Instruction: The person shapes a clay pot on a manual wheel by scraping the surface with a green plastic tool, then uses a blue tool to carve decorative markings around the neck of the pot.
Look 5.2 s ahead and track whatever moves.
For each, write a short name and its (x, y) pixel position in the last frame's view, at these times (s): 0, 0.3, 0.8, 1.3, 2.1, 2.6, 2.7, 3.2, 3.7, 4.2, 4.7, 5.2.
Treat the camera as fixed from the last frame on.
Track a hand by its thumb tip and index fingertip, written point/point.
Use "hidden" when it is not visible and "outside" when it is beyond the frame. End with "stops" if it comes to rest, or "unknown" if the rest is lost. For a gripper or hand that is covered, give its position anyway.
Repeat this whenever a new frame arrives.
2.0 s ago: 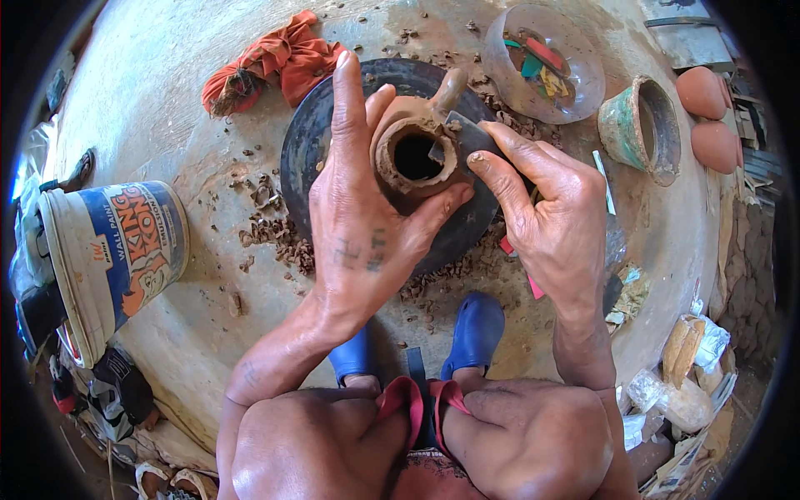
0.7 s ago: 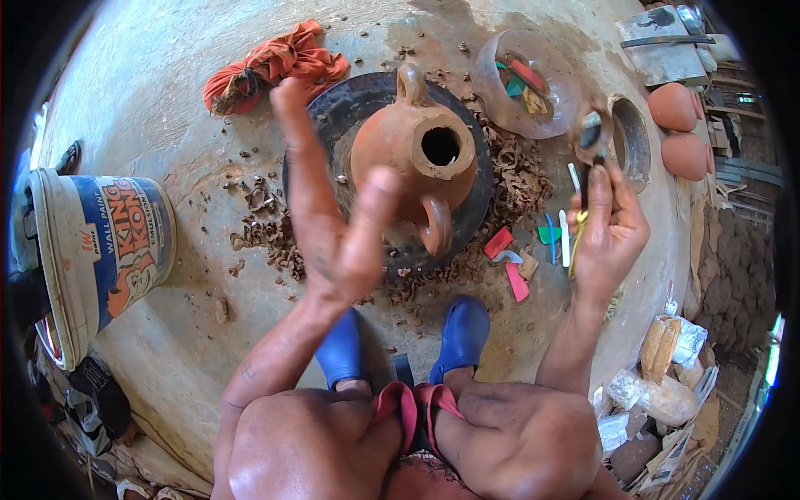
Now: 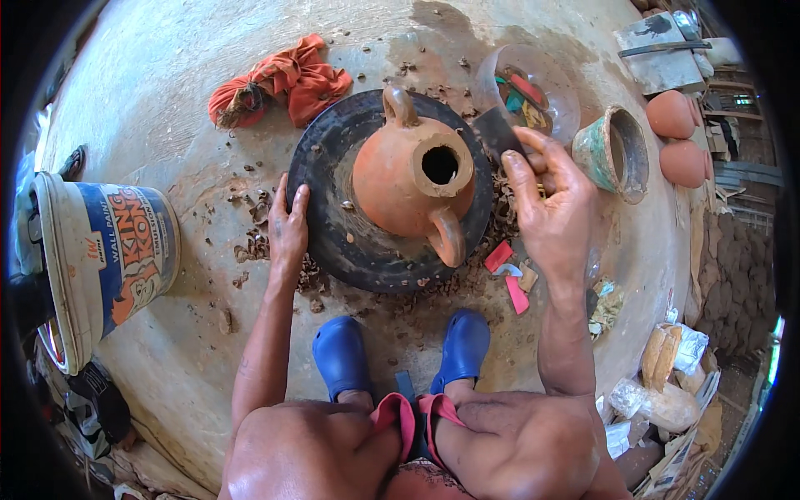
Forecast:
two-handled clay pot: (414, 175) (408, 174) (395, 170) (397, 176) (406, 185) (408, 175) (408, 173) (398, 171) (400, 184) (412, 185) (407, 172) (396, 171)
flat metal blade with yellow handle: (506, 145) (495, 135) (474, 140) (462, 158) (470, 172) (478, 162) (476, 162) (463, 162) (468, 170) (478, 175) (476, 170) (480, 148)
left hand: (300, 186)/(286, 175) (305, 213)/(293, 197) (285, 196)/(278, 192) (322, 255)/(327, 258) (311, 242)/(319, 244) (331, 256)/(338, 261) (304, 231)/(310, 231) (351, 274)/(355, 277) (322, 252)/(329, 255) (299, 228)/(311, 232) (309, 234)/(315, 235) (284, 202)/(289, 199)
right hand: (507, 158)/(518, 136) (495, 151)/(503, 130) (481, 163)/(491, 132) (472, 183)/(477, 148) (478, 201)/(485, 167) (487, 188)/(493, 156) (485, 188)/(492, 156) (473, 188)/(481, 155) (475, 196)/(482, 164) (487, 200)/(493, 166) (478, 194)/(488, 162) (483, 171)/(495, 145)

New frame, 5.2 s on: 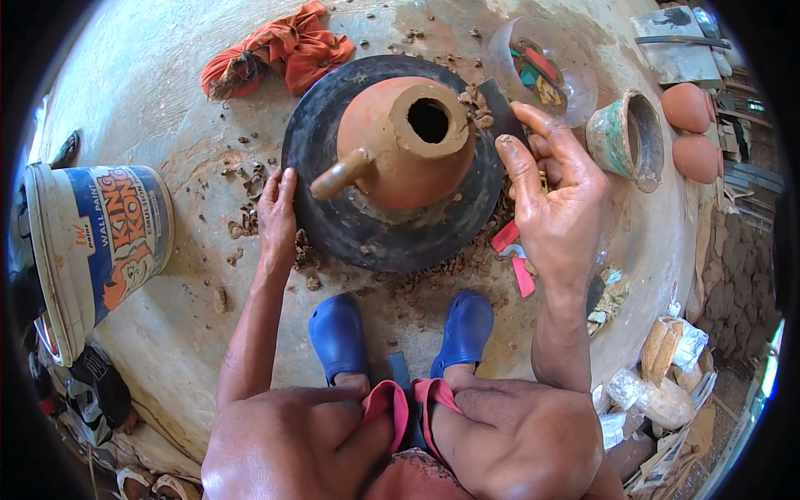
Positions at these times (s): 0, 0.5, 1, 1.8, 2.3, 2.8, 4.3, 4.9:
two-handled clay pot: (406, 141) (413, 138) (413, 138) (418, 135) (419, 134) (429, 133) (443, 146) (435, 152)
flat metal blade with yellow handle: (502, 119) (548, 218) (558, 165) (515, 97) (486, 90) (459, 112) (514, 114) (503, 111)
left hand: (286, 172)/(291, 169) (293, 174)/(290, 171) (452, 187)/(346, 29) (457, 150)/(341, 37) (455, 150)/(343, 29) (448, 160)/(372, 7) (451, 168)/(416, 86) (461, 220)/(430, 90)
right hand: (504, 145)/(519, 117) (560, 217)/(569, 192) (577, 211)/(597, 168) (506, 181)/(509, 122) (507, 170)/(495, 115) (495, 176)/(478, 128) (530, 189)/(521, 143) (524, 182)/(509, 133)

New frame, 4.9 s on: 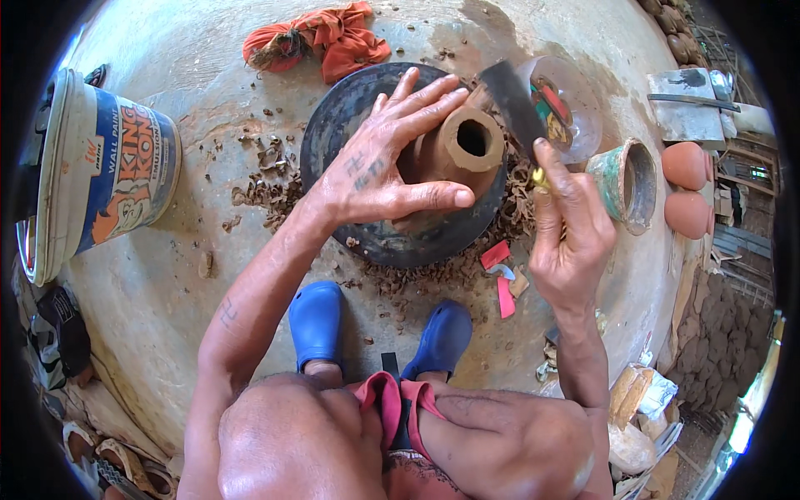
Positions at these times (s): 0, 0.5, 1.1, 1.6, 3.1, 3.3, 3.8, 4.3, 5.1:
flat metal blade with yellow handle: (521, 120) (480, 132) (479, 143) (483, 140) (577, 203) (533, 267) (513, 288) stops
left hand: (465, 214)/(458, 98) (473, 232)/(440, 99) (467, 238)/(433, 105) (466, 243)/(440, 104) (472, 202)/(424, 97) (470, 190)/(430, 107) (445, 197)/(436, 102) (429, 208)/(440, 113) (427, 217)/(440, 110)
right hand: (526, 190)/(522, 142) (520, 201)/(510, 155) (517, 210)/(509, 165) (501, 219)/(490, 173) (561, 240)/(585, 216) (525, 285)/(543, 272) (487, 197)/(514, 101) (458, 214)/(477, 90) (441, 209)/(489, 82)

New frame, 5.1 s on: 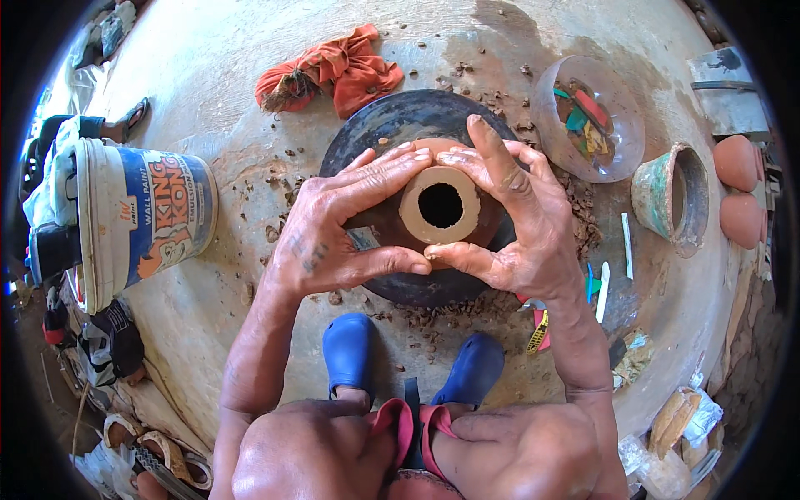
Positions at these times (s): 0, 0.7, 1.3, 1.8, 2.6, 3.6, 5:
two-handled clay pot: (435, 200) (449, 204) (441, 204) (444, 201) (444, 201) (435, 181) (434, 191)
slim blue carving tool: (590, 282) (590, 282) (590, 282) (590, 282) (591, 281) (657, 280) (697, 182)
left hand: (421, 274)/(427, 157) (452, 243)/(420, 150) (390, 219)/(379, 156) (428, 233)/(370, 157) (452, 219)/(389, 114) (480, 181)/(428, 125) (502, 192)/(430, 116)
right hand: (433, 268)/(465, 123) (597, 269)/(628, 240) (576, 319)/(590, 294) (560, 320)/(570, 296) (586, 296)/(589, 291) (666, 279)/(675, 264) (703, 177)/(694, 144)

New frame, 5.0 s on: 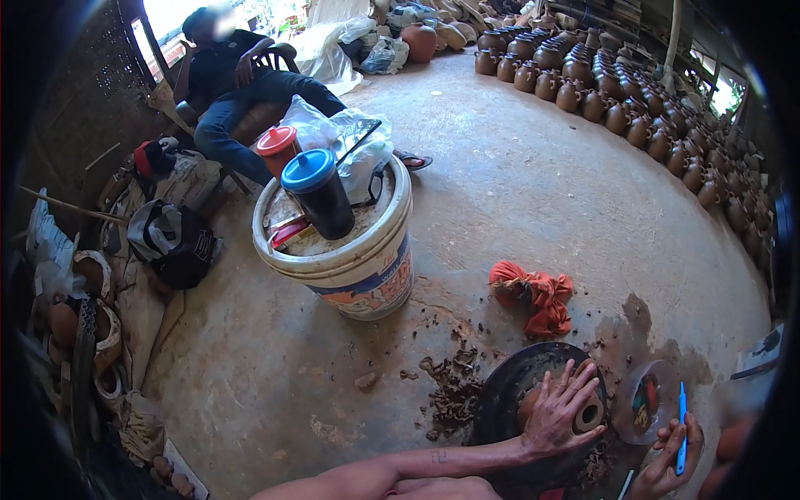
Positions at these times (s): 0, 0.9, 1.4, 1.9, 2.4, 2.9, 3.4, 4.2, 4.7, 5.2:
slim blue carving tool: (681, 429) (666, 449) (661, 457) (655, 460) (653, 461) (649, 467) (618, 453) (616, 431) (620, 423) (621, 416)
left hand: (599, 426)/(594, 376) (582, 434)/(594, 380) (575, 434)/(591, 382) (574, 434)/(591, 385) (576, 435)/(593, 384) (567, 432)/(583, 381) (577, 440)/(585, 390) (574, 442)/(588, 396) (571, 436)/(595, 396) (567, 435)/(606, 391)
right hand: (682, 424)/(685, 416) (663, 450)/(669, 437) (659, 457)/(663, 447) (653, 462)/(654, 453) (652, 463)/(655, 451) (647, 466)/(656, 454) (617, 448)/(620, 440) (615, 425)/(616, 415) (618, 417)/(615, 407) (617, 411)/(614, 403)

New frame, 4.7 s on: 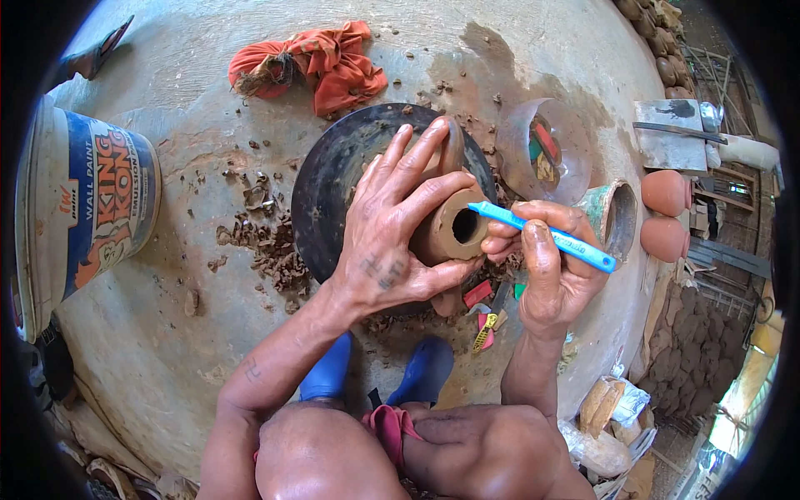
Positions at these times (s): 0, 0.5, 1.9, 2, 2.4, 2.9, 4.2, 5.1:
two-handled clay pot: (442, 221) (442, 218) (454, 217) (460, 214) (463, 217) (462, 218) (460, 232) (450, 232)
black round pottery wheel: (394, 210) (397, 209) (414, 217) (418, 217) (415, 214) (416, 217) (418, 229) (415, 226)
slim blue carving tool: (542, 236) (540, 224) (555, 220) (559, 222) (559, 238) (561, 234) (560, 253) (553, 243)
left hand: (460, 256)/(470, 181) (452, 261)/(488, 167) (446, 264)/(493, 172) (452, 271)/(506, 168) (496, 264)/(475, 169) (492, 260)/(479, 168) (475, 282)/(478, 183) (443, 271)/(483, 188)
right hand: (533, 223)/(521, 203) (528, 212)/(515, 197) (539, 206)/(530, 189) (542, 210)/(534, 194) (544, 217)/(536, 201) (542, 215)/(536, 199) (547, 234)/(537, 213) (542, 224)/(528, 202)

